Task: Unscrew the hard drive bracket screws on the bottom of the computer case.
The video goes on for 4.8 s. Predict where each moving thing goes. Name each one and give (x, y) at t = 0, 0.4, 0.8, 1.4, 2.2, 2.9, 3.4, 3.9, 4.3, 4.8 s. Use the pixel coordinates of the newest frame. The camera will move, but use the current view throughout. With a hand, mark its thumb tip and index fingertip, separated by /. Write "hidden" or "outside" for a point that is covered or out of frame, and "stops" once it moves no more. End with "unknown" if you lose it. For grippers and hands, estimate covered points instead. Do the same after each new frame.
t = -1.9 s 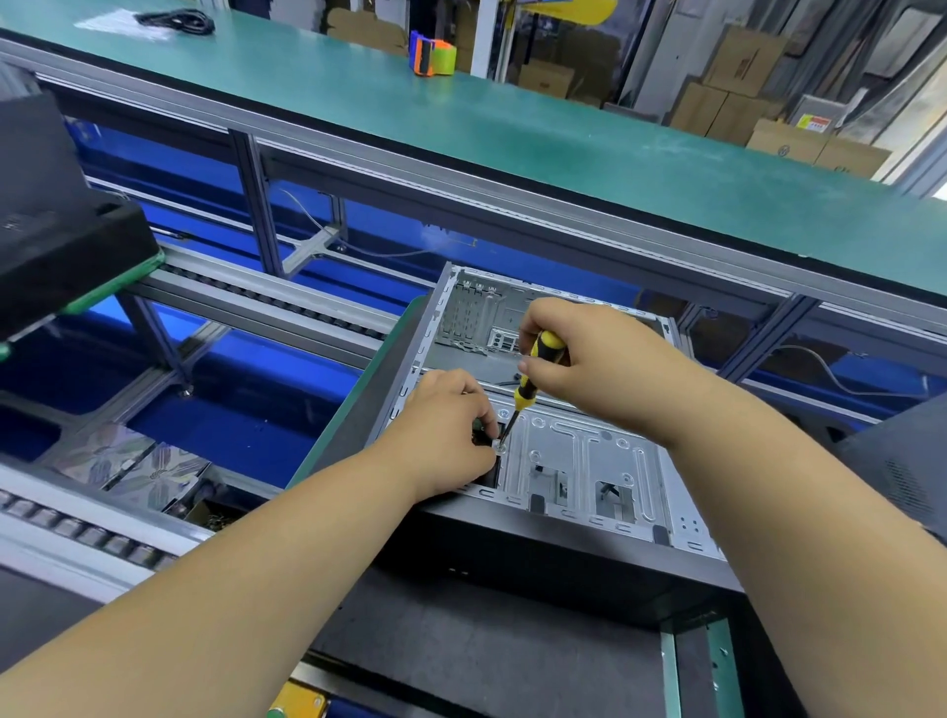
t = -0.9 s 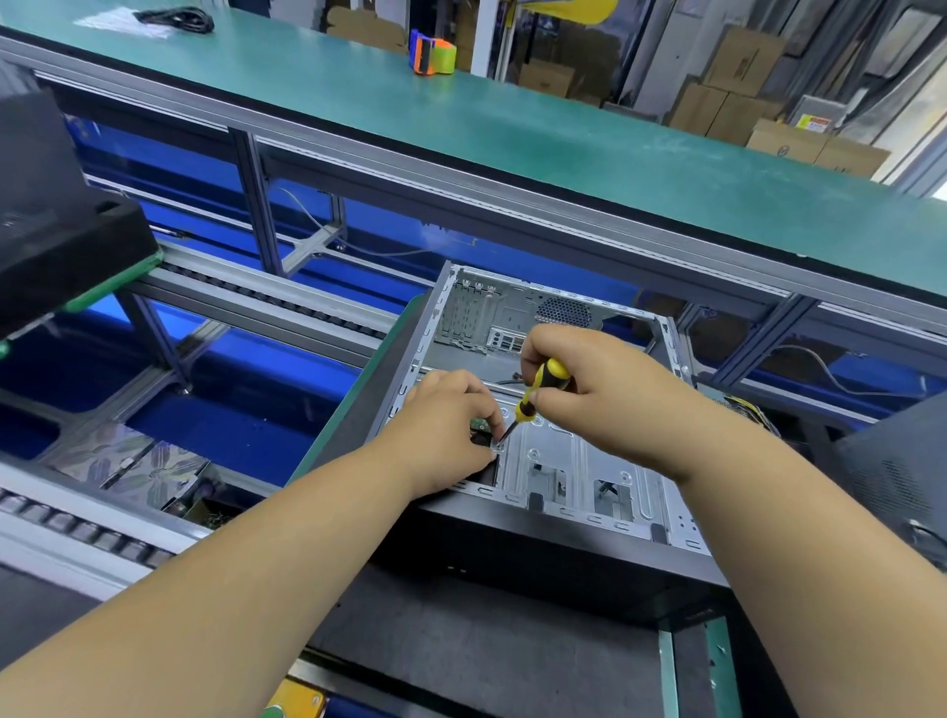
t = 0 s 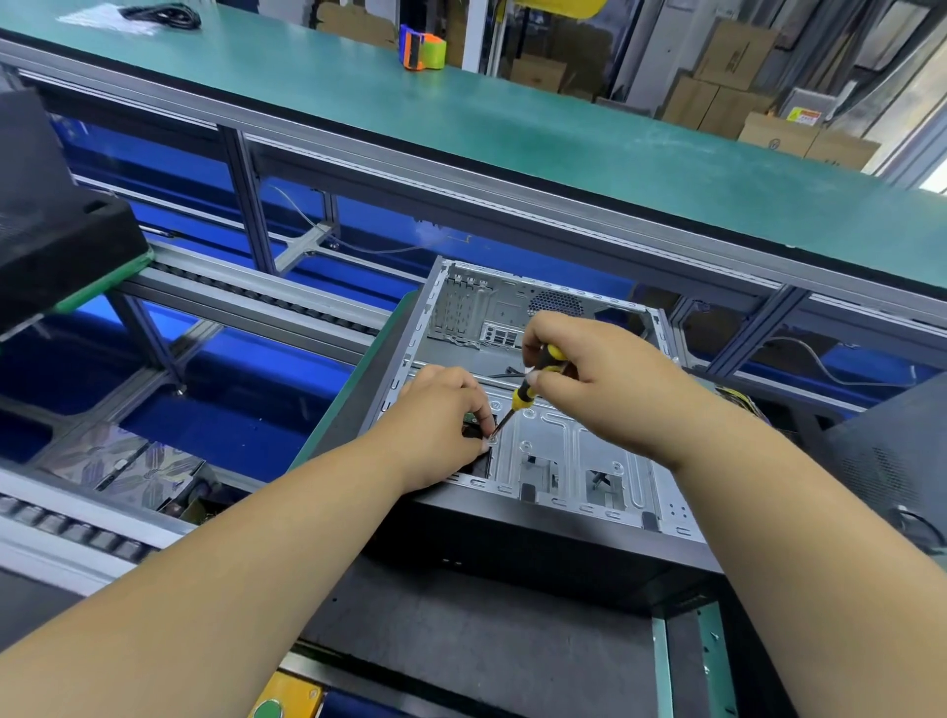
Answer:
yellow and black screwdriver: (527, 391) (525, 381) (521, 379) (521, 381) (530, 360) (516, 362) (524, 361) (552, 320) (535, 331) (521, 331)
left hand: (489, 443)/(492, 436) (490, 440)/(492, 431) (490, 441)/(494, 431) (490, 441)/(492, 433) (479, 434)/(495, 425) (484, 435)/(492, 425) (491, 445)/(491, 428) (472, 421)/(491, 379) (492, 399)/(507, 379) (505, 408)/(500, 387)
right hand: (524, 372)/(532, 368) (534, 364)/(526, 359) (511, 347)/(523, 335) (532, 366)/(517, 360) (535, 333)/(527, 297) (498, 343)/(509, 302) (527, 341)/(530, 301) (558, 309)/(579, 257) (535, 318)/(549, 271) (522, 312)/(520, 282)

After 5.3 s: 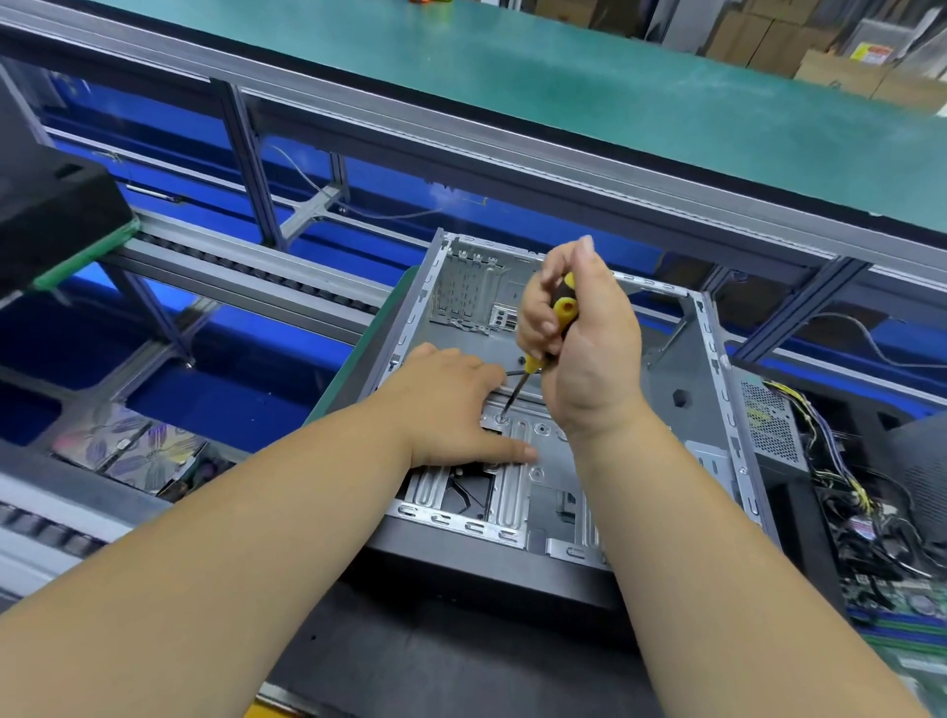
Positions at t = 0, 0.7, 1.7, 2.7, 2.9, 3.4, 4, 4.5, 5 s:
yellow and black screwdriver: (539, 352) (529, 349) (539, 341) (527, 340) (532, 334) (539, 345) (535, 335) (527, 338) (536, 344)
right hand: (565, 250)/(546, 285) (544, 278)/(534, 307) (590, 228)/(535, 284) (539, 254)/(534, 285) (555, 242)/(540, 280) (569, 237)/(525, 299) (556, 243)/(522, 293) (546, 247)/(512, 293) (588, 230)/(524, 297)

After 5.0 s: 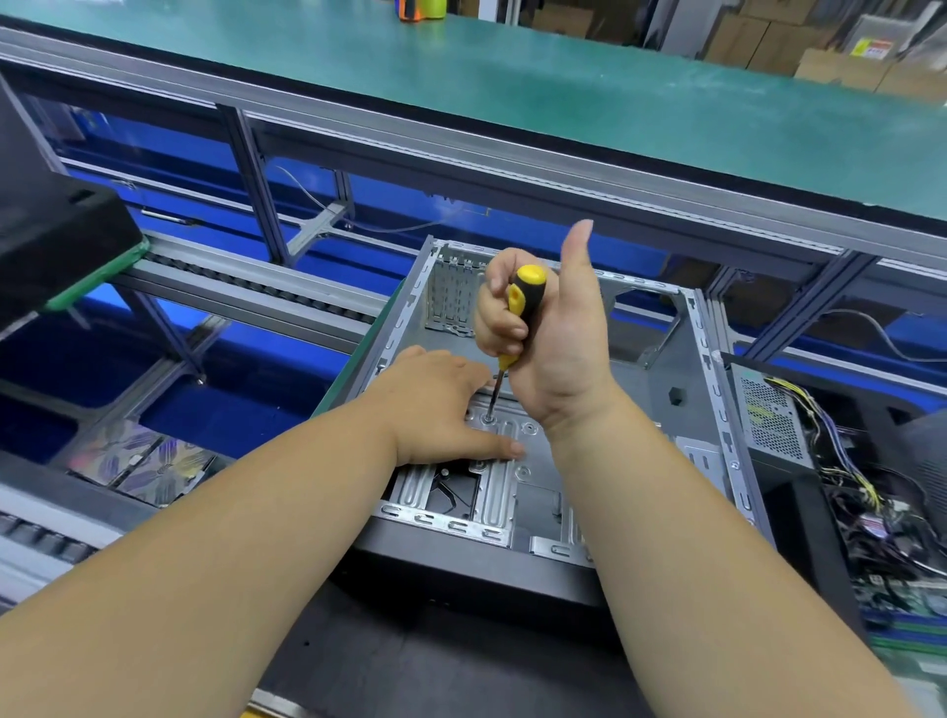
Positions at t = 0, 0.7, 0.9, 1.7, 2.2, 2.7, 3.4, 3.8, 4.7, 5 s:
yellow and black screwdriver: (512, 342) (504, 334) (511, 339) (520, 344) (505, 332) (518, 335) (516, 335) (504, 330) (521, 305) (602, 304)
small silver screw: (488, 419) (490, 418) (489, 419) (489, 419) (489, 417) (492, 418) (489, 418) (489, 419) (490, 389) (503, 355)
left hand: (525, 443)/(475, 406) (516, 426)/(470, 408) (518, 430)/(470, 407) (520, 431)/(475, 408) (509, 426)/(495, 383) (487, 417)/(497, 403) (491, 420)/(498, 406) (489, 418)/(498, 400) (499, 393)/(491, 387) (497, 364)/(506, 362)
right hand: (559, 227)/(497, 295) (524, 239)/(472, 289) (526, 237)/(503, 285) (549, 232)/(506, 291) (516, 246)/(488, 275) (546, 231)/(512, 278) (563, 225)/(509, 281) (518, 246)/(483, 282) (525, 231)/(512, 259) (621, 263)/(626, 289)

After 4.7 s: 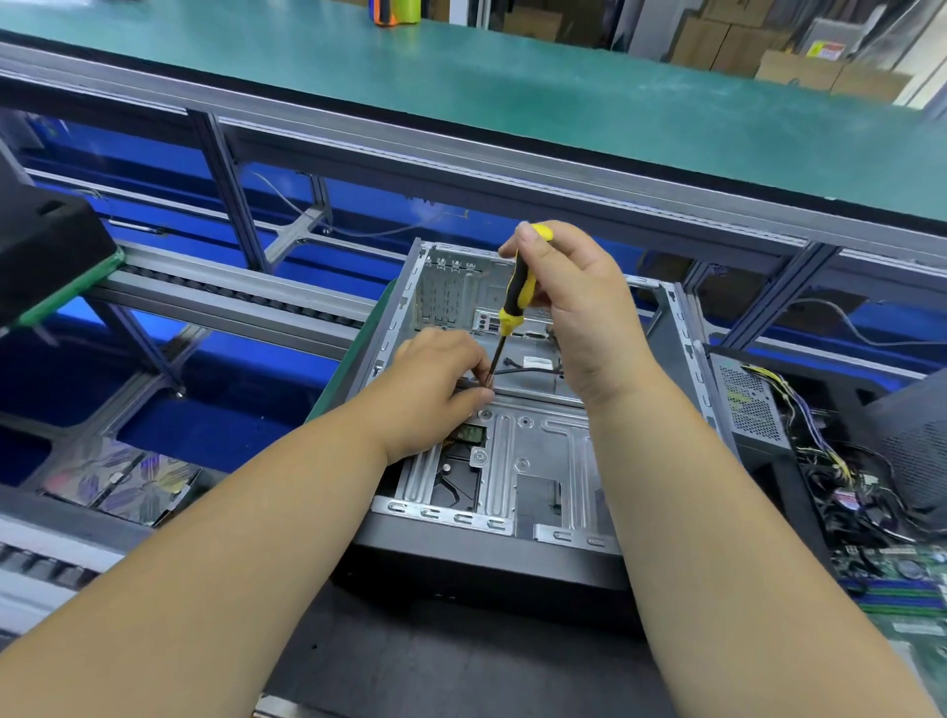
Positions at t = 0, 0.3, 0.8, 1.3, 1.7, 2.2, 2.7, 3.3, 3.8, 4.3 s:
yellow and black screwdriver: (515, 303) (592, 300) (942, 390) outside outside (669, 332) (471, 326) (403, 336) (378, 319) (377, 316)
small silver screw: (485, 386) (498, 353) hidden hidden hidden hidden hidden hidden hidden hidden
left hand: (494, 389)/(487, 384) (493, 361)/(502, 359) (803, 484)/(800, 485) (933, 633)/(908, 606) (925, 571)/(922, 565) (563, 416)/(572, 417) (396, 411)/(375, 357) (390, 429)/(383, 354) (412, 401)/(387, 337) (421, 403)/(402, 368)
right hand: (517, 233)/(505, 259) (609, 260)/(614, 285) outside outside outside (704, 323)/(706, 329) (481, 292)/(493, 319) (389, 303)/(417, 333) (358, 310)/(374, 279) (370, 247)/(357, 289)

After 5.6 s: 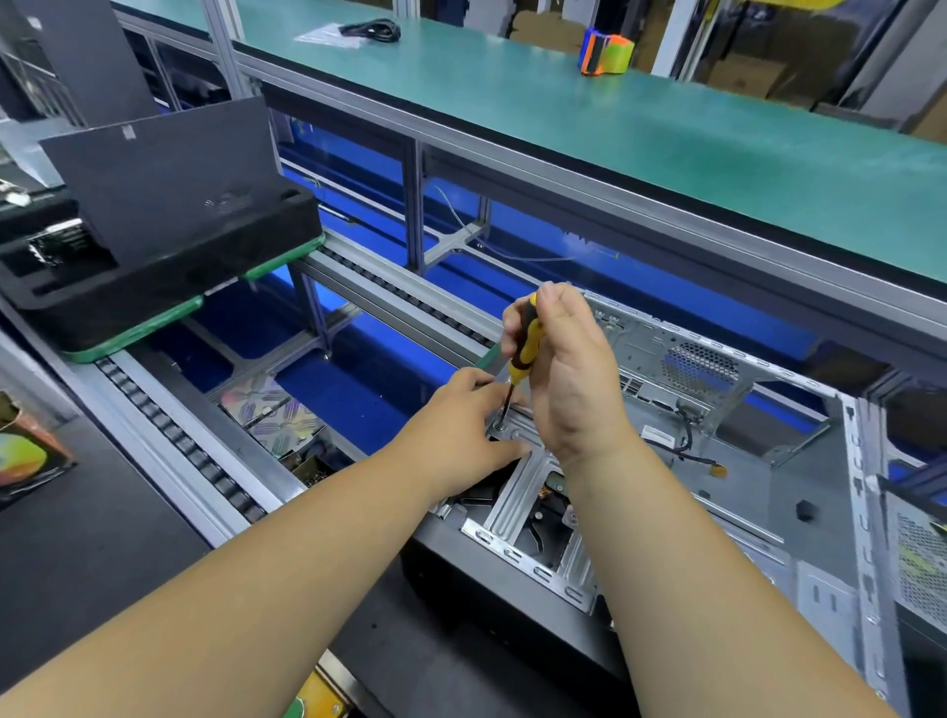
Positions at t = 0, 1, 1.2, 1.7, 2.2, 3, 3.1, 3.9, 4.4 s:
left hand: (532, 441)/(523, 400) (531, 443)/(527, 394) (532, 443)/(523, 396) (527, 441)/(509, 419) (532, 441)/(525, 394) stops
right hand: (535, 293)/(524, 316) (557, 285)/(540, 306) (539, 284)/(512, 312) (508, 308)/(509, 333) (538, 285)/(505, 300) (535, 286)/(508, 310) (548, 277)/(509, 311) (535, 289)/(512, 307) (534, 289)/(521, 316)

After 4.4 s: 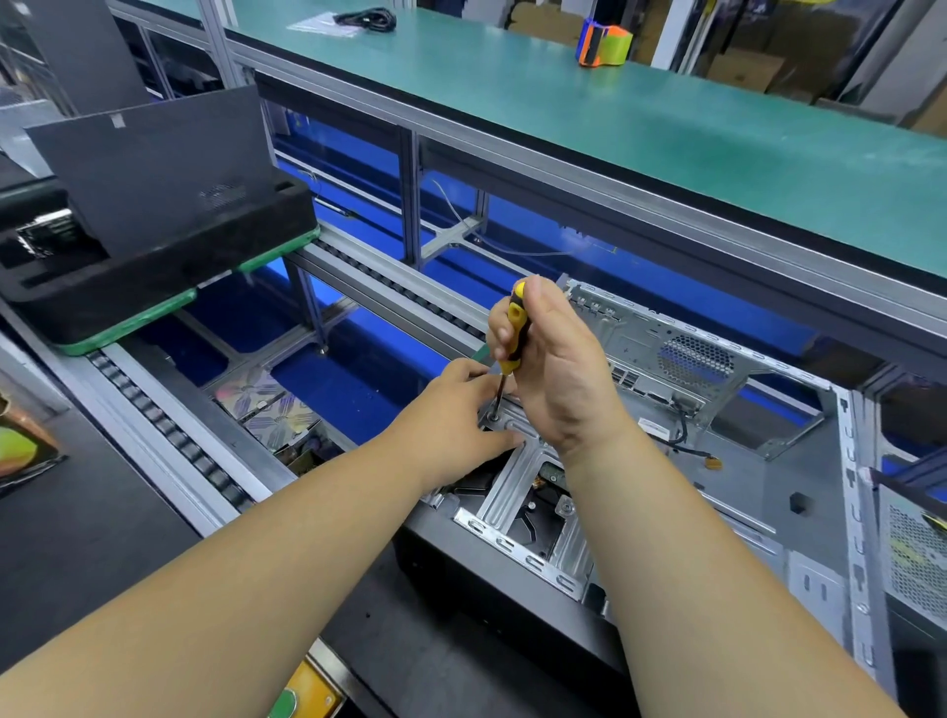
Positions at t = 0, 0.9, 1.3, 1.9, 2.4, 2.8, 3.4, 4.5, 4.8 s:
yellow and black screwdriver: (512, 349) (518, 352) (507, 348) (515, 351) (524, 352) (520, 347) (520, 342) (535, 349) (517, 341)
left hand: (525, 431)/(515, 388) (526, 430)/(513, 387) (527, 430)/(519, 384) (526, 429)/(512, 391) (502, 416)/(503, 389) (502, 408)/(502, 379) (508, 415)/(490, 404) (507, 436)/(500, 394) (502, 424)/(493, 400)
right hand: (526, 279)/(514, 307) (558, 266)/(503, 302) (522, 281)/(492, 303) (528, 286)/(522, 313) (561, 266)/(496, 306) (519, 295)/(522, 310) (549, 279)/(490, 306) (516, 323)/(538, 304) (521, 335)/(518, 286)

